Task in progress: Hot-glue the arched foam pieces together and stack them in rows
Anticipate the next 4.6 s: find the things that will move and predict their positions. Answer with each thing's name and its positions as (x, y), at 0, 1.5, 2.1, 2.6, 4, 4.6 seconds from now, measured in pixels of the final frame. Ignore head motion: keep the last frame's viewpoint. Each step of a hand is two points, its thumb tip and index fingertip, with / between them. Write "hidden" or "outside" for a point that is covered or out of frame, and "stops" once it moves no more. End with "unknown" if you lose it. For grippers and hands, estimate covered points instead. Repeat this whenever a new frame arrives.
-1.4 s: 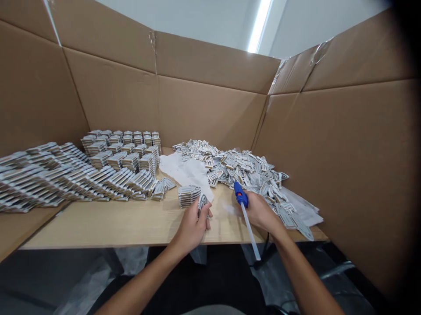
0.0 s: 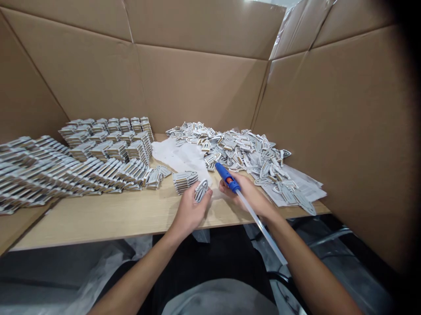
blue hot glue gun: (228, 179) (235, 177) (238, 178) (227, 184) (246, 181) (244, 186)
arched foam window piece: (201, 190) (203, 193) (211, 190) (211, 191) (208, 193) (207, 192)
left hand: (214, 188)/(212, 188) (219, 192)/(213, 199) (219, 190)/(219, 191) (221, 196)/(219, 196) (216, 188)/(212, 190) (220, 193)/(211, 185)
right hand: (224, 192)/(224, 188) (217, 187)/(223, 192) (219, 187)/(225, 186) (221, 197)/(220, 189) (234, 188)/(241, 194) (232, 196)/(240, 198)

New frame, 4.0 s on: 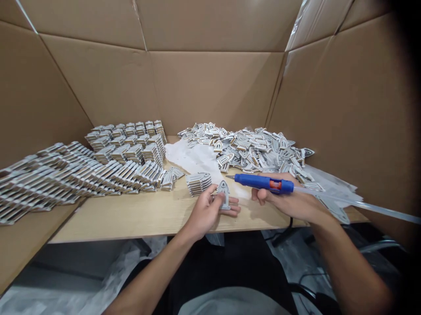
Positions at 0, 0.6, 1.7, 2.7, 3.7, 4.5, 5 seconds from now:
blue hot glue gun: (264, 183) (262, 189) (248, 195) (247, 195) (257, 184) (276, 163) (268, 156)
arched foam window piece: (223, 195) (221, 194) (220, 194) (220, 194) (222, 192) (234, 199) (229, 202)
left hand: (231, 190)/(227, 192) (236, 195)/(225, 186) (229, 198)/(225, 185) (232, 198)/(227, 187) (236, 194)/(221, 190) (241, 201)/(235, 202) (236, 196)/(230, 200)
right hand: (252, 191)/(259, 197) (250, 199)/(258, 201) (238, 205)/(245, 207) (240, 204)/(243, 207) (241, 188)/(255, 200) (268, 160)/(263, 163) (262, 174)/(260, 167)

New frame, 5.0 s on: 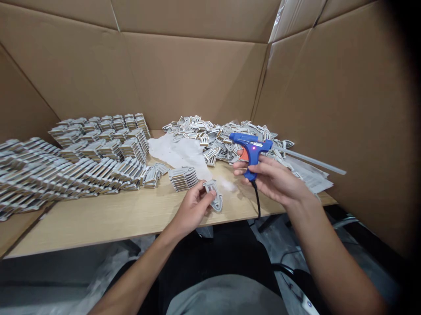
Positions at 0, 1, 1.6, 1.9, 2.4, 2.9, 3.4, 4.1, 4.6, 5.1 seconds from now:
blue hot glue gun: (251, 149) (238, 178) (236, 178) (236, 177) (236, 178) (232, 187) (237, 175) (244, 171) (248, 168) (248, 169)
arched foam window piece: (214, 197) (208, 195) (207, 195) (207, 195) (207, 195) (208, 192) (211, 188) (213, 194) (177, 167) (180, 169)
left hand: (220, 190)/(214, 194) (212, 185)/(210, 189) (211, 186)/(209, 190) (211, 185)/(209, 190) (212, 185)/(208, 191) (212, 184)/(209, 189) (216, 184)/(212, 188) (204, 199)/(207, 187) (171, 172)/(173, 167) (175, 175)/(176, 169)
right hand: (245, 167)/(243, 160) (227, 188)/(231, 191) (226, 187)/(227, 186) (226, 187)/(227, 186) (226, 187)/(231, 189) (226, 192)/(239, 198) (220, 183)/(227, 185) (225, 183)/(230, 190) (228, 175)/(232, 186) (228, 175)/(233, 186)

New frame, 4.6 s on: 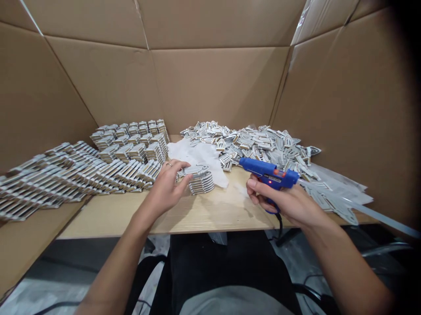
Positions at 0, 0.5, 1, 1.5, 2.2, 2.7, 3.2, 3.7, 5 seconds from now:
blue hot glue gun: (269, 174) (269, 175) (269, 174) (246, 183) (251, 179) (247, 181) (274, 173) (276, 174) (261, 175)
left hand: (190, 174)/(192, 169) (194, 177)/(195, 172) (193, 181)/(189, 168) (215, 214)/(206, 227) (235, 199)/(231, 193) (239, 194)/(231, 201) (237, 197)/(226, 199) (236, 197)/(231, 200) (239, 195)/(230, 200)
right hand: (247, 180)/(251, 192) (248, 180)/(252, 192) (247, 180)/(253, 192) (245, 195)/(245, 190) (236, 195)/(241, 188) (233, 201)/(242, 191) (277, 186)/(275, 180) (278, 183)/(278, 178) (238, 187)/(244, 180)

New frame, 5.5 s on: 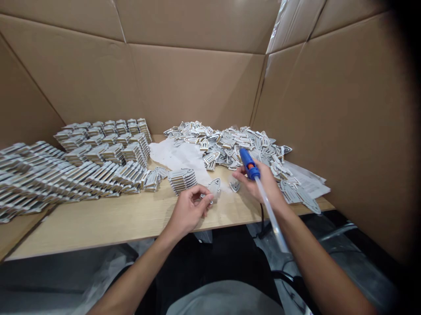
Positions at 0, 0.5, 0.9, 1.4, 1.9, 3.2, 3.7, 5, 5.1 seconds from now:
blue hot glue gun: (249, 164) (229, 180) (227, 181) (229, 180) (235, 181) (227, 195) (222, 203) (256, 188) (247, 192)
arched foam window piece: (213, 189) (211, 187) (210, 191) (210, 192) (204, 188) (202, 189) (203, 189) (211, 198) (209, 199)
left hand: (219, 194)/(211, 199) (220, 196)/(211, 196) (220, 198)/(211, 185) (219, 194)/(206, 191) (215, 189)/(207, 187) (218, 192)/(207, 187) (220, 197)/(207, 189) (217, 192)/(212, 196) (216, 190)/(211, 194)
right hand: (232, 172)/(239, 171) (215, 188)/(219, 185) (219, 190)/(228, 188) (215, 187)/(222, 183) (223, 190)/(227, 193) (216, 205)/(227, 204) (226, 208)/(229, 212) (240, 196)/(257, 198) (234, 206)/(253, 204)

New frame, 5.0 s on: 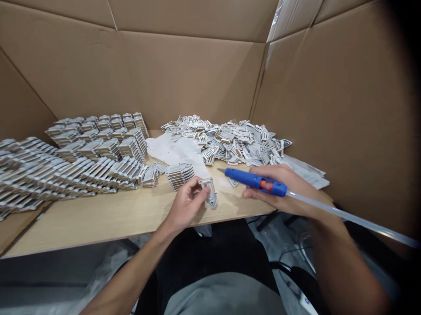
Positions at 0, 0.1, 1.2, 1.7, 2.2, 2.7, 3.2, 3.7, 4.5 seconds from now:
blue hot glue gun: (255, 182) (246, 186) (234, 190) (231, 196) (240, 180) (248, 166) (247, 164) (251, 164) (250, 164)
arched foam window piece: (210, 193) (208, 194) (207, 195) (207, 195) (208, 186) (210, 183) (196, 178) (177, 164) (177, 166)
left hand: (215, 186)/(210, 191) (214, 185)/(210, 189) (213, 186)/(207, 191) (213, 185)/(206, 192) (214, 183)/(206, 186) (217, 183)/(211, 181) (191, 184)/(193, 174) (174, 168)/(174, 164) (177, 171)/(173, 165)
right hand: (239, 191)/(256, 192) (233, 201)/(252, 199) (223, 204)/(244, 202) (222, 205)/(238, 206) (223, 189)/(236, 193) (225, 179)/(235, 187) (224, 179)/(237, 186) (227, 175)/(239, 183) (227, 177)/(238, 185)

